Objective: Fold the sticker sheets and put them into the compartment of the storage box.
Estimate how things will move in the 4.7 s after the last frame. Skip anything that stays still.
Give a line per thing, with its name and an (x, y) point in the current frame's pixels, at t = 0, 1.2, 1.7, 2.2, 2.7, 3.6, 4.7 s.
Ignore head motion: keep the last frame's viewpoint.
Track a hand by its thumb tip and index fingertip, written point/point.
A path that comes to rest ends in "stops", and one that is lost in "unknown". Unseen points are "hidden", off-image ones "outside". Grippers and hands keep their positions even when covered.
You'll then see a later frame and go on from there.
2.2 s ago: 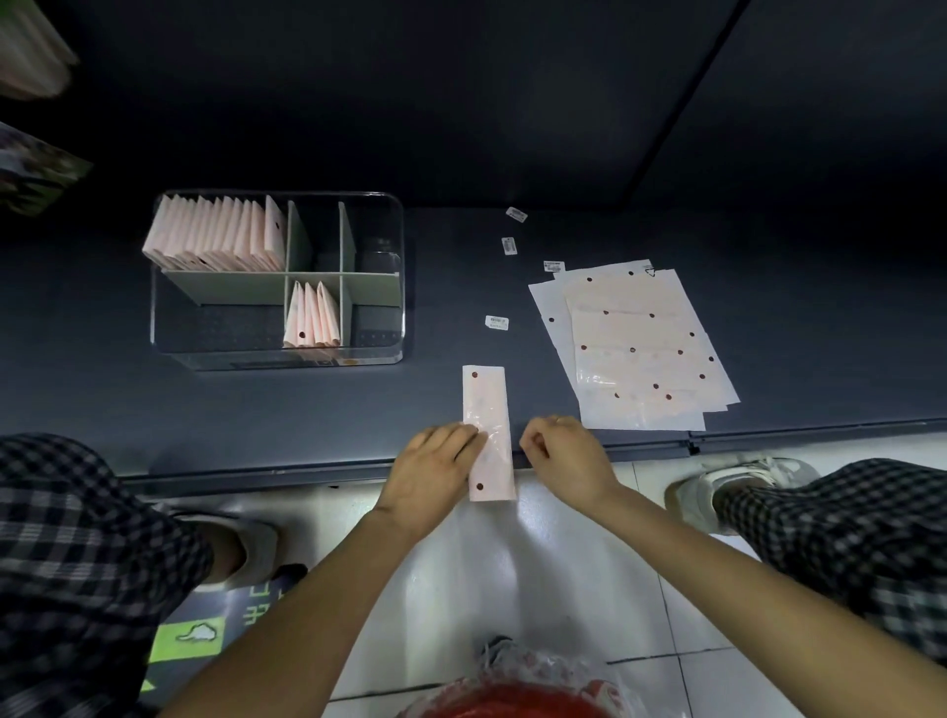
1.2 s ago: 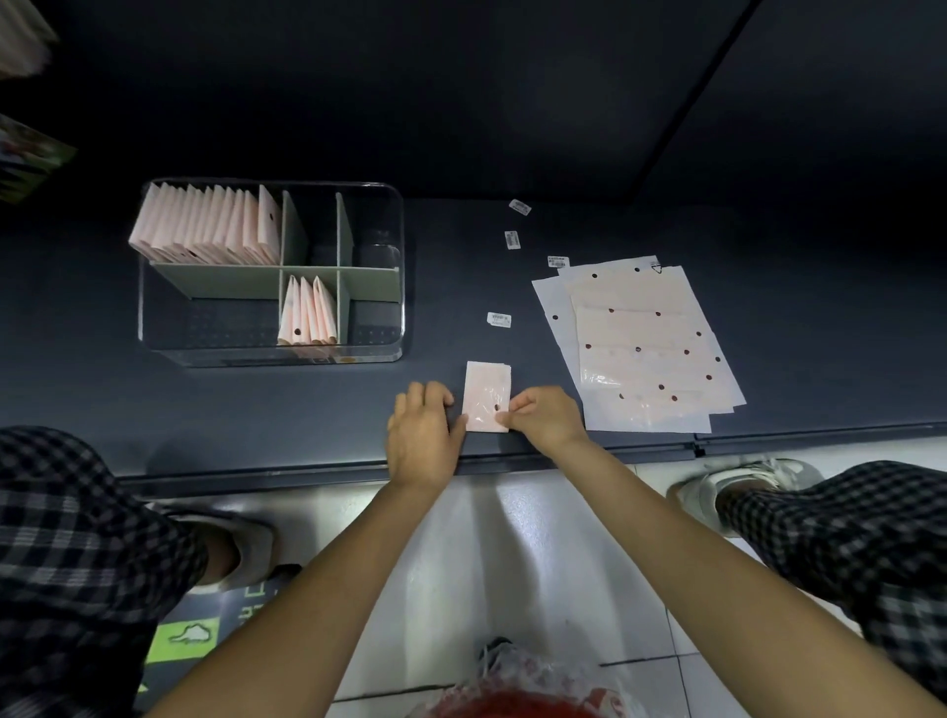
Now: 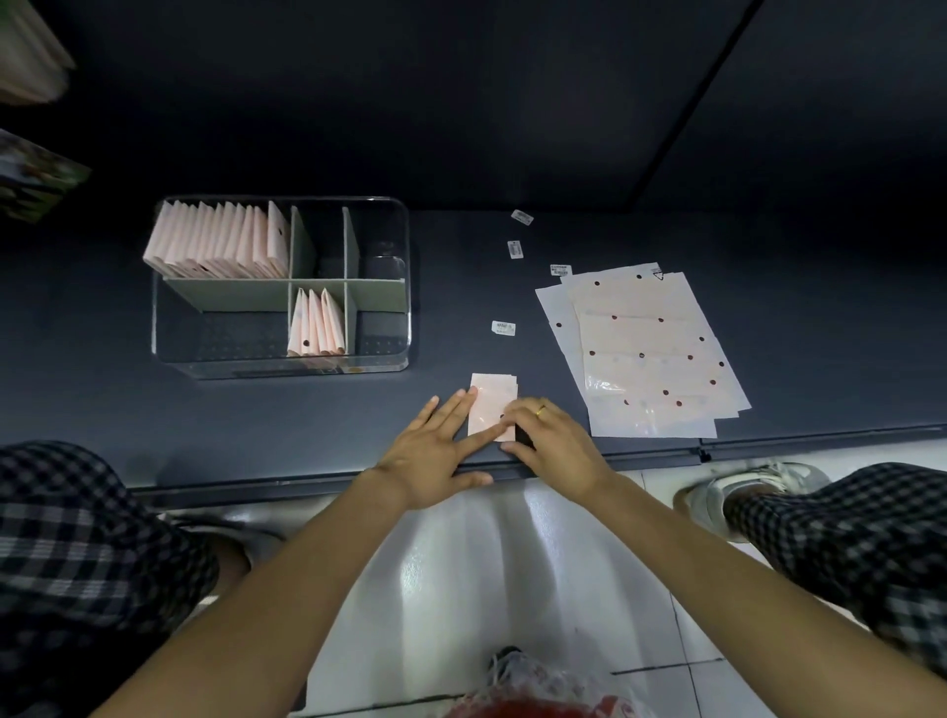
pink dotted plastic sheet: (493, 404) (387, 324) (348, 298) (317, 305) (327, 321) hidden hidden
pink dotted plastic sheet: (645, 358) (645, 358) (645, 358) (645, 358) (645, 358) (620, 379) (516, 407)
left hand: (490, 470)/(505, 414) (396, 368)/(384, 358) (340, 333)/(334, 327) (321, 337)/(316, 330) (310, 357)/(313, 346) (508, 451)/(513, 393) (495, 429)/(494, 399)
right hand: (506, 439)/(508, 420) (414, 322)/(411, 357) (368, 287)/(371, 298) (333, 302)/(338, 310) (358, 337)/(346, 336) (603, 408)/(599, 407) (566, 410)/(580, 427)

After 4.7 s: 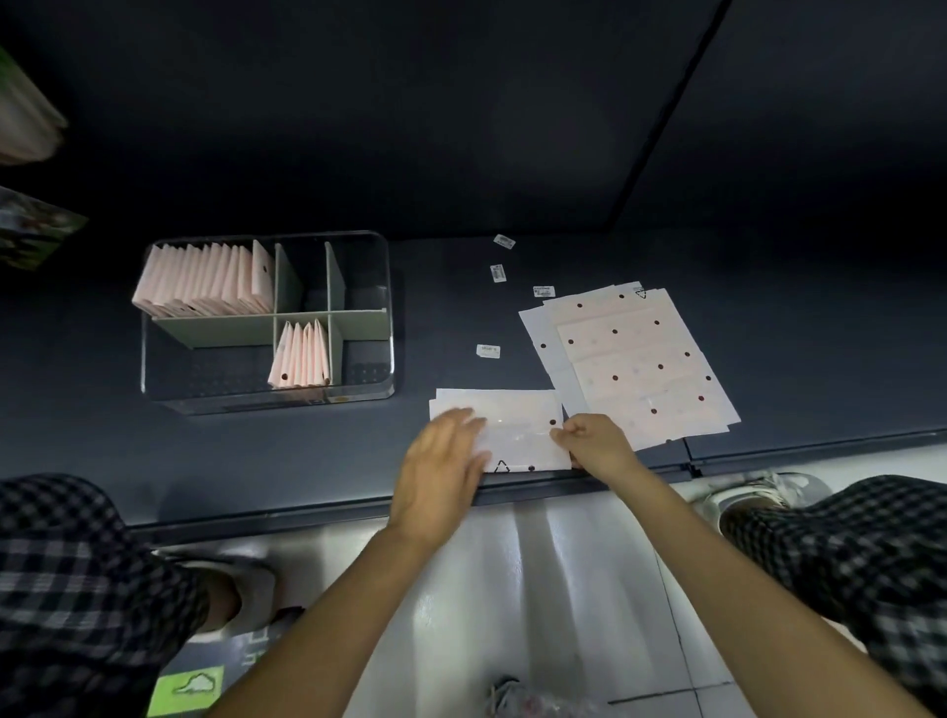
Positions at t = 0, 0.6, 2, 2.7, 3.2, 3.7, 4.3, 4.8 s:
left hand: (480, 454)/(477, 423) (500, 521)/(485, 448) (476, 481)/(460, 425) (435, 429)/(419, 448) (521, 477)/(506, 416) (506, 476)/(485, 405) (491, 475)/(470, 404) (474, 464)/(450, 397)
right hand: (553, 430)/(566, 448) (563, 432)/(572, 446) (525, 459)/(526, 469) (550, 420)/(557, 439) (549, 410)/(556, 426) (553, 409)/(562, 431) (498, 458)/(526, 403) (532, 410)/(535, 405)

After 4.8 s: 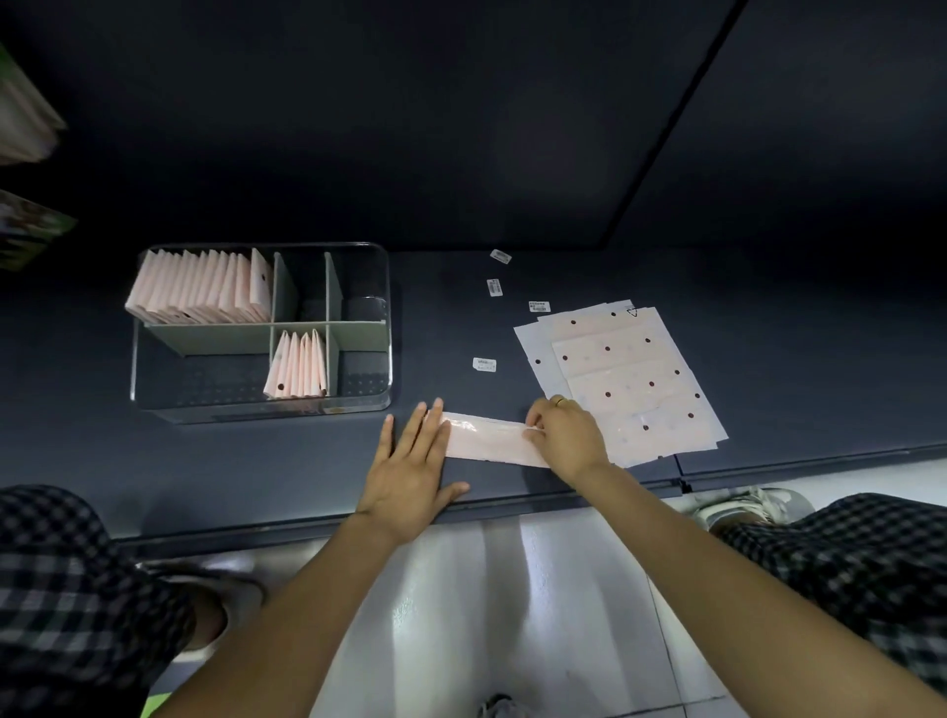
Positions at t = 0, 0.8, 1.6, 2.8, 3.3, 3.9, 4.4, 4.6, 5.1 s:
pink dotted plastic sheet: (488, 440) (489, 454) (489, 432) (488, 432) (482, 389) (372, 362) (385, 358) (367, 365) (316, 345)
left hand: (470, 478)/(447, 410) (473, 504)/(475, 481) (462, 448)/(452, 436) (484, 478)/(483, 409) (453, 406)/(448, 415) (364, 399)/(355, 396) (332, 380)/(326, 345) (326, 383)/(322, 361) (303, 379)/(302, 369)
right hand: (528, 424)/(530, 419) (525, 513)/(489, 462) (495, 445)/(505, 452) (500, 477)/(496, 460) (509, 353)/(506, 359) (351, 357)/(359, 389) (396, 347)/(396, 353) (377, 350)/(382, 361) (323, 338)/(335, 338)

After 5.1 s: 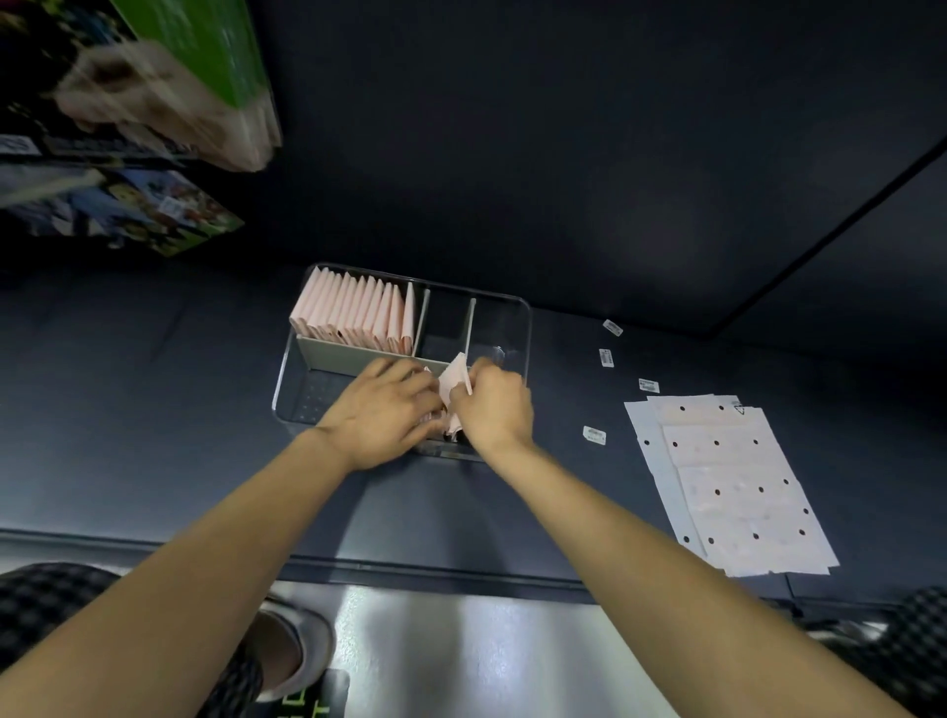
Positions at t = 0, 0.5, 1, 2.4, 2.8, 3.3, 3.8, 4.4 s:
pink dotted plastic sheet: (735, 490) (735, 490) (732, 484) (598, 506) (593, 500) stops
left hand: (441, 421)/(433, 408) (436, 418)/(448, 399) (559, 485)/(557, 473) (562, 491)/(556, 500) (620, 577)/(620, 515) (615, 614)/(606, 526) (610, 612)/(611, 529) (610, 594)/(603, 518)
right hand: (465, 383)/(471, 384) (457, 402)/(450, 406) (695, 526)/(715, 495) (660, 503)/(684, 529) (652, 498)/(674, 526) (663, 510)/(667, 500) (659, 585)/(659, 556) (654, 557)/(649, 559)

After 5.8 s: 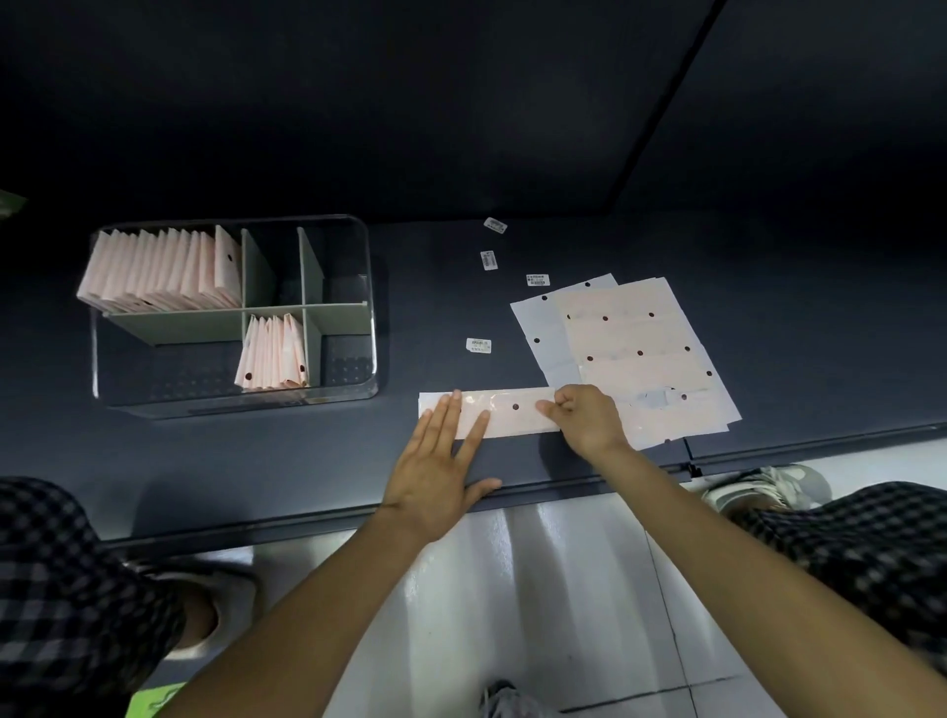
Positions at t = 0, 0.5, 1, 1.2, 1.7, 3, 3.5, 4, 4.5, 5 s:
pink dotted plastic sheet: (491, 413) (487, 415) (488, 421) (489, 441) (484, 447) (468, 431) (468, 428) (475, 423) (343, 332) (336, 332)
left hand: (501, 474)/(482, 403) (495, 475)/(483, 408) (492, 482)/(481, 410) (499, 534)/(486, 453) (480, 492)/(481, 468) (488, 499)/(461, 426) (469, 466)/(469, 421) (464, 402)/(450, 427) (333, 359)/(319, 364) (327, 378)/(321, 361)
right hand: (541, 400)/(568, 417) (484, 442)/(493, 392) (531, 410)/(534, 401) (526, 468)/(543, 474) (514, 510)/(487, 451) (468, 425)/(495, 441) (482, 433)/(501, 420) (472, 383)/(467, 384) (362, 316)/(382, 313) (338, 337)/(356, 349)

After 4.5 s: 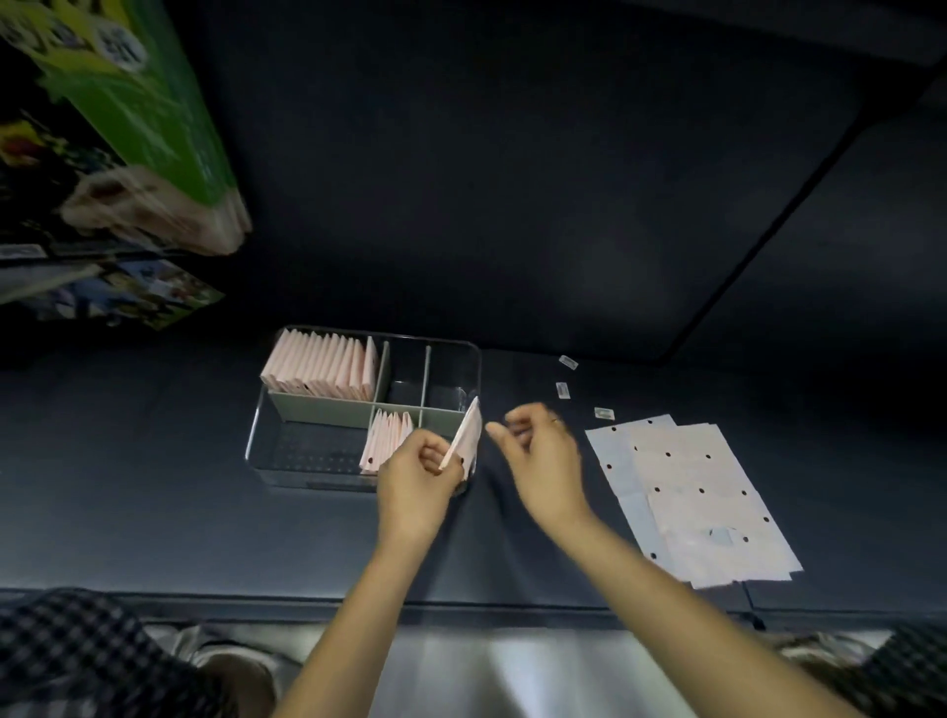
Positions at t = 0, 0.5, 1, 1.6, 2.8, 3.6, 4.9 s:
pink dotted plastic sheet: (463, 435) (443, 433) (427, 446) (438, 447) stops
pink dotted plastic sheet: (704, 496) (704, 496) (704, 496) (703, 500) (574, 534) stops
left hand: (456, 457)/(450, 460) (437, 472)/(436, 456) (407, 468)/(425, 445) (436, 482)/(436, 464) (529, 522)/(520, 520) (579, 626)/(562, 547) (549, 586)/(542, 542)
right hand: (489, 426)/(501, 425) (450, 439)/(457, 450) (443, 470)/(435, 467) (691, 551)/(686, 551) (627, 533)/(631, 546) (627, 527)/(640, 548) (601, 570)/(595, 562)

